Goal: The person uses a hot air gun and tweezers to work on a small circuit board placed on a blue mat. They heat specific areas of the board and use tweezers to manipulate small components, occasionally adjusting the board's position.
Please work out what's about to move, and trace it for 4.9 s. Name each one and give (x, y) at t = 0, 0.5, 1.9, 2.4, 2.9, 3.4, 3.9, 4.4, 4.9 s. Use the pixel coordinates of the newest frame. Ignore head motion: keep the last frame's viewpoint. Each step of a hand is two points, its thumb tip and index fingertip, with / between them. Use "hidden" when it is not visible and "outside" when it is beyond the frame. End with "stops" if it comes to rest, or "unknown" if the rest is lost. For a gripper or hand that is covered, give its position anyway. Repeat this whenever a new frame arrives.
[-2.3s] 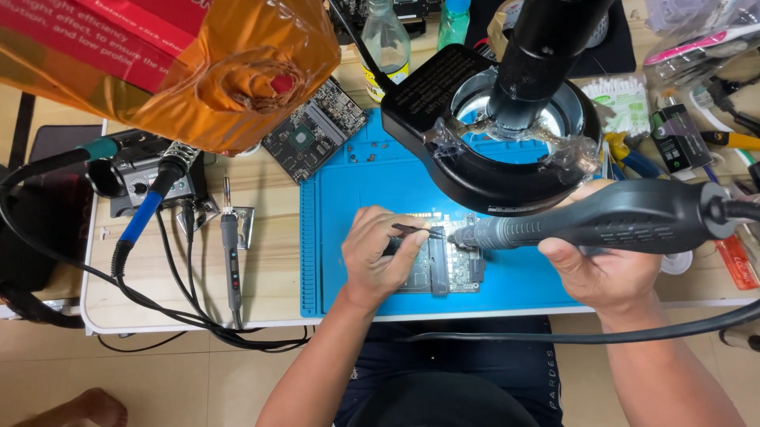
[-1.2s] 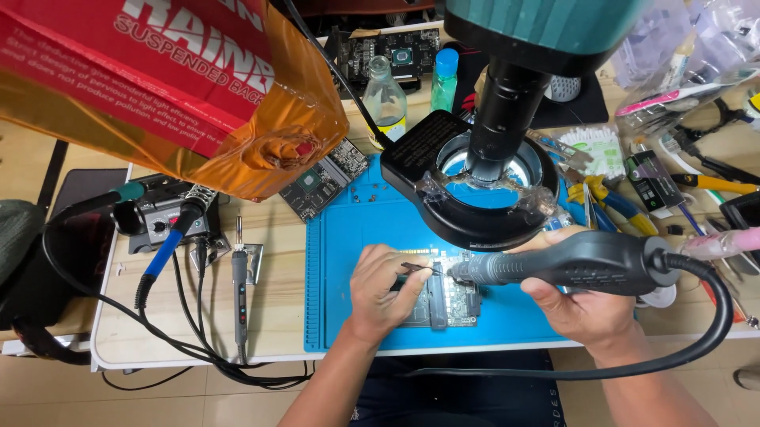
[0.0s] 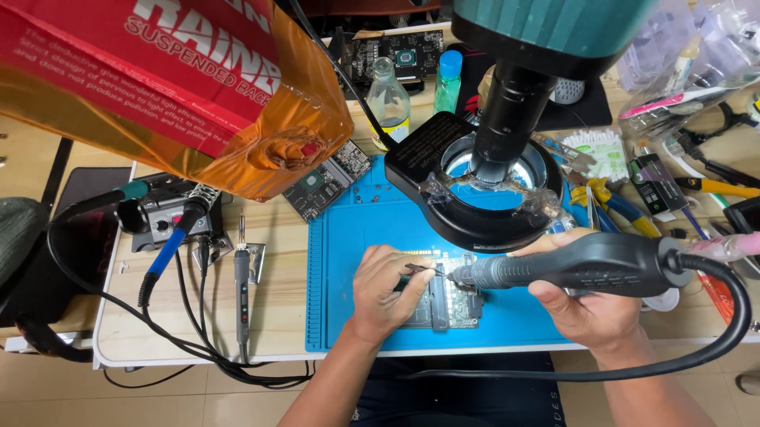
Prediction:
black hot air gun: (576, 264) (577, 262) (575, 261) (576, 261) (577, 261) (589, 256) (583, 257) (574, 264) (570, 269)
right hand: (534, 286)/(546, 246) (535, 281)/(529, 257) (534, 281)/(527, 253) (534, 279)/(527, 257) (536, 279)/(531, 256) (540, 274)/(544, 250) (537, 277)/(564, 244) (530, 285)/(529, 255) (526, 287)/(515, 263)

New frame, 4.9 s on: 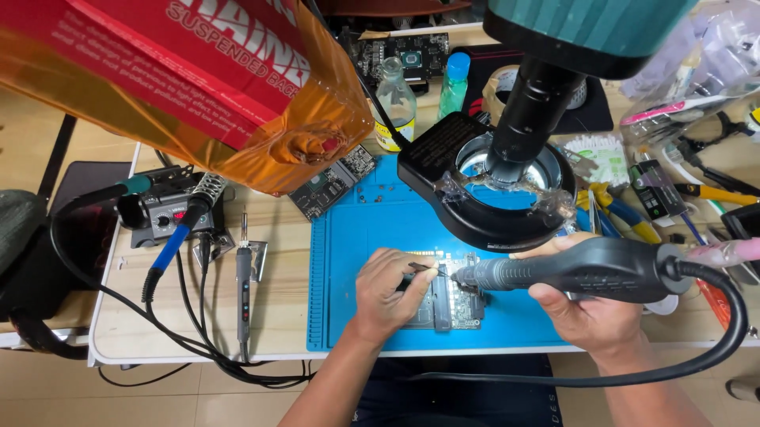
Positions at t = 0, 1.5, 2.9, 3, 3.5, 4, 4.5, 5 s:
right hand: (532, 287)/(519, 263) (536, 289)/(551, 247) (534, 286)/(524, 263) (534, 286)/(526, 262) (535, 286)/(526, 260) (534, 284)/(526, 259) (536, 285)/(530, 258) (541, 278)/(553, 250)

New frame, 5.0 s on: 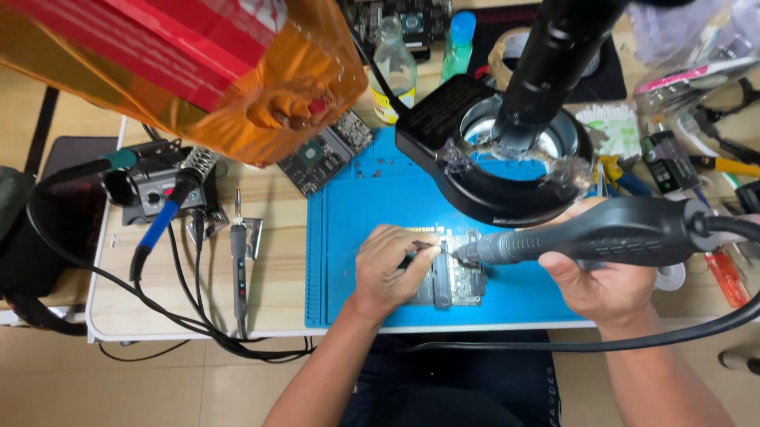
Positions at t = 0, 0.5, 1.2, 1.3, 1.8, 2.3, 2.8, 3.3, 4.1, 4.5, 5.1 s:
black hot air gun: (590, 235) (596, 233) (590, 257) (588, 261) (586, 255) (587, 252) (591, 253) (579, 258) (580, 251) (584, 247) (586, 237)
right hand: (547, 255)/(559, 225) (546, 255)/(593, 214) (535, 278)/(564, 226) (534, 279)/(561, 228) (532, 276)/(547, 231) (529, 271)/(523, 237) (534, 273)/(557, 224) (531, 275)/(534, 238) (536, 268)/(522, 242) (540, 268)/(542, 232) (550, 261)/(565, 222)

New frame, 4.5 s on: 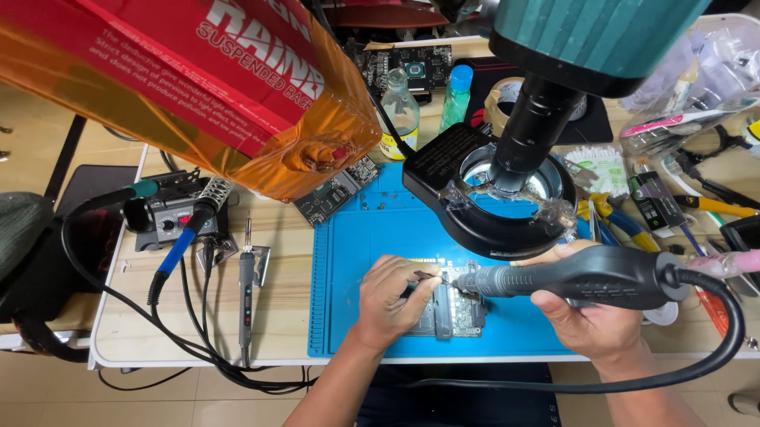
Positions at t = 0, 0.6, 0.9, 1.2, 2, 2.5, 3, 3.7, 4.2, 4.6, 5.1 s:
black hot air gun: (576, 278) (578, 268) (580, 272) (581, 274) (578, 270) (578, 270) (581, 270) (577, 272) (578, 271) (579, 273) (593, 271)
right hand: (536, 297)/(537, 263) (545, 291)/(558, 254) (543, 293)/(536, 263) (542, 291)/(532, 267) (543, 292)/(552, 257) (545, 292)/(559, 254) (544, 291)/(540, 264) (542, 293)/(547, 259) (541, 292)/(548, 260) (542, 293)/(542, 264) (548, 292)/(570, 252)

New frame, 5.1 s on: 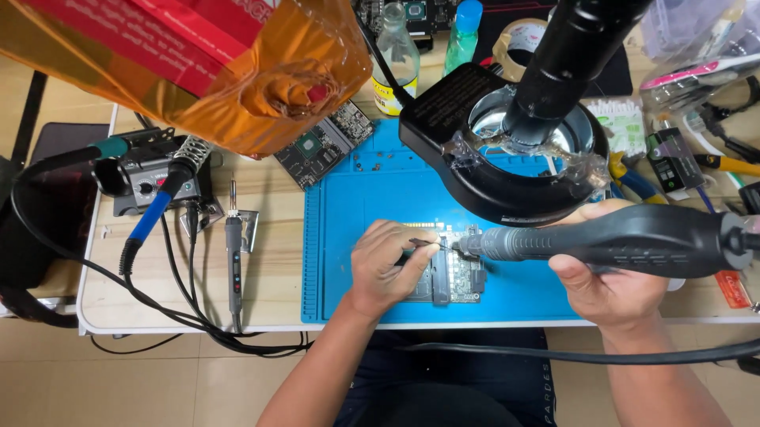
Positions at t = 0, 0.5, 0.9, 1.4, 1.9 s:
black hot air gun: (608, 240) (600, 248) (598, 250) (592, 253) (592, 246)
right hand: (557, 262)/(584, 218) (549, 267)/(573, 218) (547, 267)/(581, 220) (551, 273)/(575, 225) (545, 267)/(543, 235)

